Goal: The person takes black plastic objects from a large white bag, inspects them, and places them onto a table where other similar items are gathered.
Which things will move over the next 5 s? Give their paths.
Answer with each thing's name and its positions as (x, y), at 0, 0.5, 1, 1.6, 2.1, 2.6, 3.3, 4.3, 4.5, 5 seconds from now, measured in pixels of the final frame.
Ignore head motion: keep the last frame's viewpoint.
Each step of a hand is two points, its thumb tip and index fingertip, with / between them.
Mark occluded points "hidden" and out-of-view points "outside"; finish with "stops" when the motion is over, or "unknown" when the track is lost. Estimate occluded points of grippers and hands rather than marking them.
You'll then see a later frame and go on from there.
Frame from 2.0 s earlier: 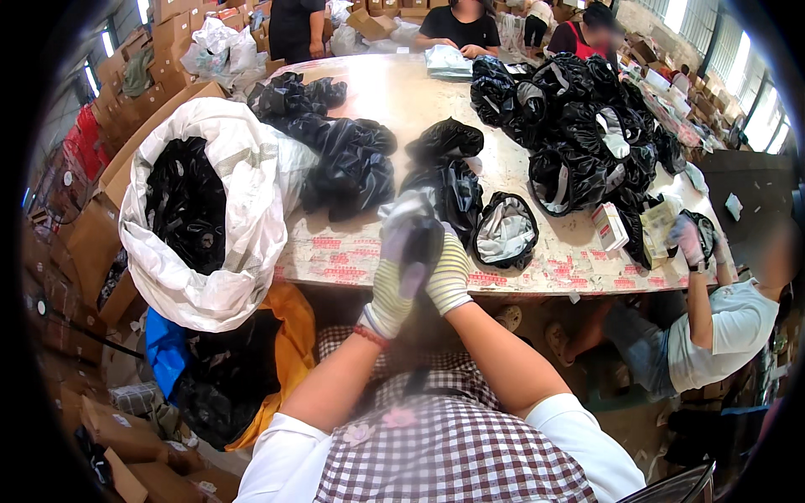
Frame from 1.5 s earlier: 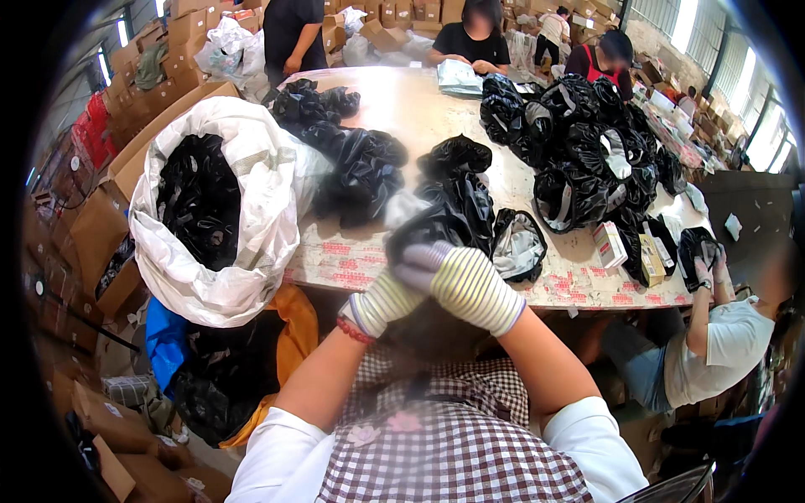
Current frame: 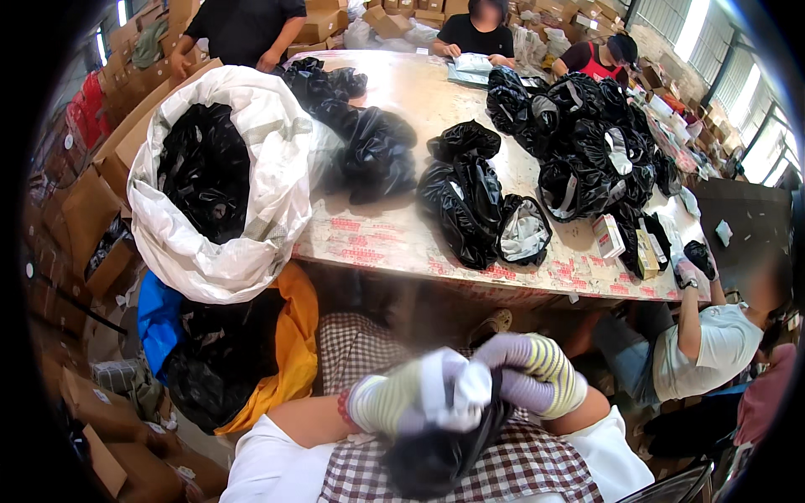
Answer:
black cap with grey lining: (448, 421) (448, 400) (396, 245) (516, 195) hidden hidden hidden hidden hidden hidden
bunch of black plastic covers: hidden hidden hidden hidden hidden (191, 218) (185, 341) (234, 353) (216, 356) (252, 353)
left hand: (463, 425)/(470, 409) (451, 387)/(471, 376) (411, 236)/(417, 215) (439, 376)/(468, 329) (235, 221)/(229, 205) (204, 221)/(191, 211) (187, 334)/(179, 330) (243, 354)/(238, 349) (224, 344)/(226, 344) (262, 353)/(253, 345)
right hand: (488, 395)/(476, 382) (376, 357)/(364, 345) (402, 335)/(411, 315) (604, 115)/(588, 121) (486, 228)/(494, 199) (466, 243)/(470, 215) stops

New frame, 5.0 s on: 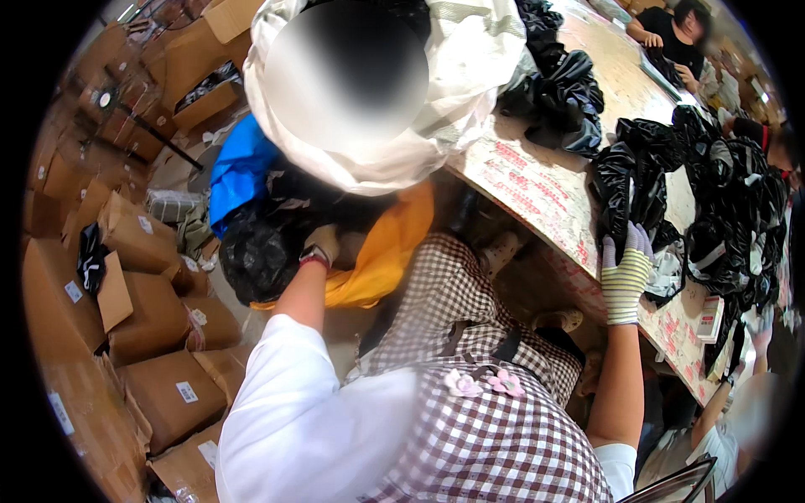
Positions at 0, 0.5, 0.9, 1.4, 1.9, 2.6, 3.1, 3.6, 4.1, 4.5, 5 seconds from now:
black cap with grey lining: (618, 195) (598, 223) (576, 232) (560, 216) (537, 245) (688, 206) (743, 206) hidden hidden hidden hidden
bunch of black plastic covers: (333, 243) (396, 263) (476, 338) (614, 234) hidden hidden hidden hidden hidden hidden hidden
bunch of black plastic covers: hidden hidden hidden hidden hidden hidden hidden hidden hidden (291, 196) (374, 53)
left hand: (338, 239)/(332, 228) (388, 309)/(383, 289) (451, 351)/(461, 320) (577, 255)/(597, 235) (523, 231)/(533, 219) (611, 284)/(660, 243) (486, 242)/(506, 213) (425, 232)/(424, 222) (315, 193)/(314, 188) (291, 186)/(294, 173) (363, 67)/(375, 43)
right hand: (613, 239)/(631, 220) (583, 261)/(597, 249) (583, 235)/(615, 203) (582, 224)/(589, 211) (520, 314)/(521, 301) (763, 204)/(756, 190) (736, 232)/(737, 228) (672, 246)/(676, 232) (609, 247)/(613, 232) stops

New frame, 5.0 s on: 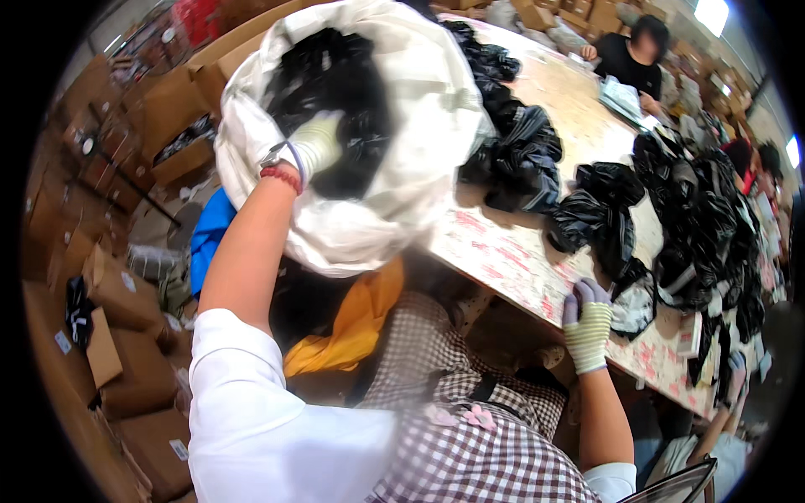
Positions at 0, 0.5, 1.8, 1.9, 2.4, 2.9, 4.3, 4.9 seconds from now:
black cap with grey lining: (615, 241) (615, 241) (522, 290) (527, 279) (511, 277) (553, 332) hidden hidden
bunch of black plastic covers: (342, 126) (311, 138) (562, 269) (568, 291) hidden hidden hidden hidden
bunch of black plastic covers: hidden hidden hidden hidden hidden hidden (341, 138) (247, 257)
left hand: (332, 141)/(343, 115) (267, 136)/(271, 123) (545, 310)/(565, 267) (558, 315)/(569, 281) (524, 285)/(524, 273) (521, 314)/(548, 302) (366, 156)/(356, 144) (256, 251)/(251, 248)
right hand: (574, 299)/(580, 286) (587, 281)/(604, 265) (550, 289)/(558, 278) (550, 288)/(553, 277) (519, 347)/(527, 333) (594, 343)/(593, 318) (602, 311)/(619, 295) (612, 309)/(624, 295)

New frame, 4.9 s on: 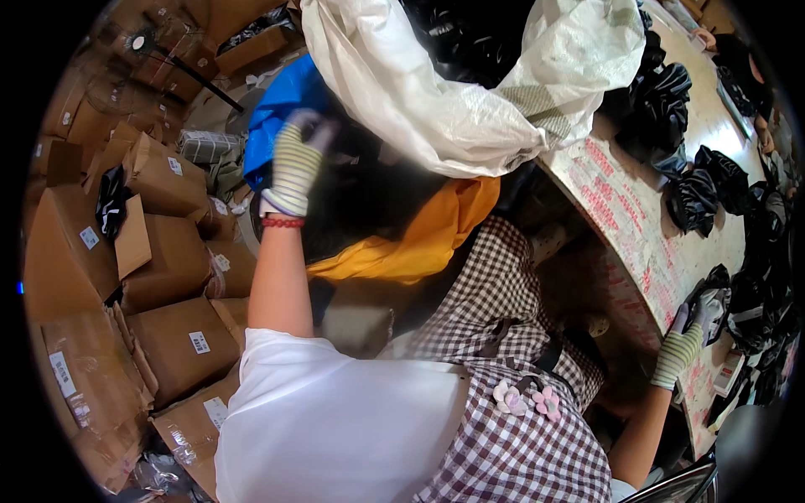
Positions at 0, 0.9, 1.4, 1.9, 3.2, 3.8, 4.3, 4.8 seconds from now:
black cap with grey lining: (709, 302) (709, 302) (709, 302) (709, 302) (654, 299) (755, 293) (749, 213) (749, 213)
bunch of black plastic covers: (321, 132) (341, 178) (366, 211) (599, 297) hidden hidden hidden hidden
left hand: (334, 126)/(327, 123) (324, 166)/(346, 146) (355, 178)/(375, 174) (571, 242)/(578, 261) (663, 277)/(670, 269) (687, 345)/(734, 327) (629, 209)/(637, 184) (670, 170)/(685, 151)
right hand: (687, 307)/(701, 298) (694, 314)/(706, 301) (666, 300)/(686, 287) (652, 304)/(647, 286) (677, 345)/(695, 331) unknown

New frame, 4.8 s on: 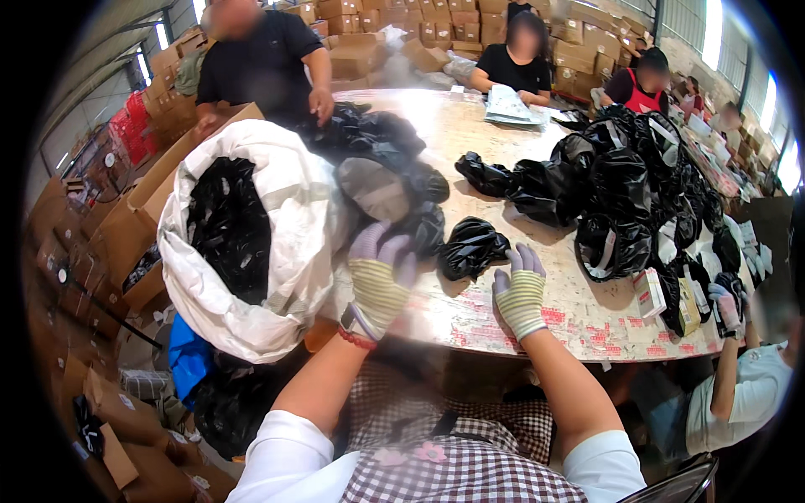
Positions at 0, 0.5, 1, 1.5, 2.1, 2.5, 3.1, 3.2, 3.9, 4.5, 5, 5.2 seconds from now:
black cap with grey lining: (545, 191) (545, 191) (536, 185) (463, 194) (472, 301) (459, 306) (477, 311) (473, 309) (461, 312) (441, 323) (397, 335) (434, 340)
bunch of black plastic covers: hidden hidden hidden hidden hidden (236, 248) (279, 361) (282, 366) (344, 455) (355, 418) hidden hidden
left hand: (408, 257)/(403, 237) (422, 296)/(413, 274) (422, 298)/(416, 286) (422, 297)/(414, 279) (409, 321)/(401, 305) (249, 260)/(242, 258) (282, 365)/(272, 357) (289, 360)/(283, 352) (355, 450)/(344, 447) (364, 402)/(345, 405) (423, 299)/(415, 286) (443, 353)/(450, 326)
right hand: (502, 274)/(511, 250) (528, 222)/(526, 206) (503, 181)/(508, 176) (485, 170)/(487, 161) (500, 305)/(509, 283) (489, 308)/(496, 282) (493, 302)/(502, 289) (492, 302)/(499, 287) (487, 310)/(493, 289) (466, 308)/(481, 299) (434, 399)/(430, 386) (464, 344)/(453, 340)

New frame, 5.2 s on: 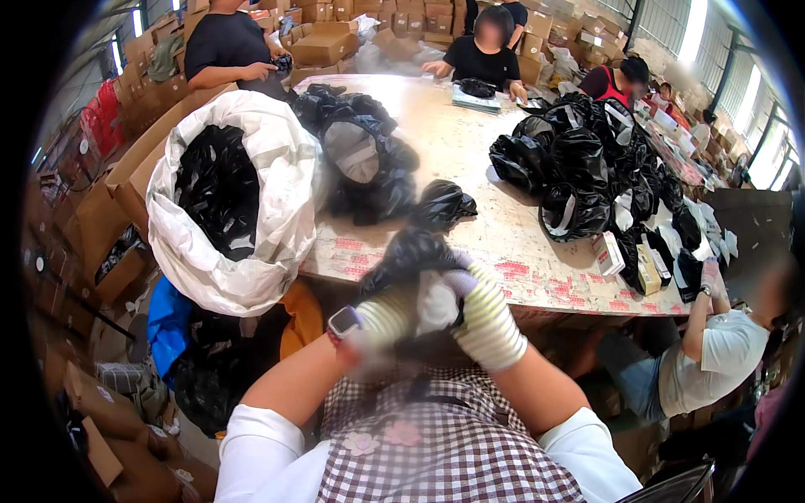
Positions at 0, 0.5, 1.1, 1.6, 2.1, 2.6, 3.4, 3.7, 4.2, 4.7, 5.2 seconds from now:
black cap with grey lining: (415, 283) (544, 181) hidden hidden hidden hidden hidden hidden hidden hidden hidden
black cap with grey lining: (352, 153) (352, 153) (414, 244) (416, 246) (412, 247) (406, 244) (426, 254) (433, 255) (438, 260) (430, 257) (410, 270)
bunch of black plastic covers: hidden hidden (237, 181) (175, 289) hidden hidden (296, 403) (288, 392) (304, 389) (339, 346) hidden
left hand: (423, 296)/(428, 272) (387, 208)/(374, 186) (275, 194)/(268, 185) (179, 284)/(168, 275) (267, 330)/(258, 322) (254, 326)/(248, 321) (328, 406)/(323, 414) (299, 383)/(294, 397) (334, 402)/(330, 402) (346, 355)/(338, 357) (417, 251)/(413, 235)
right hand: (444, 275)/(435, 271) (564, 198)/(588, 190) (454, 249)/(455, 243) (458, 247)/(462, 236) (459, 249)/(465, 235) (446, 256)/(449, 249) (460, 250)/(459, 236) (471, 250)/(468, 243) (475, 251)/(474, 244) (463, 254)/(461, 247) (411, 333)/(406, 320)

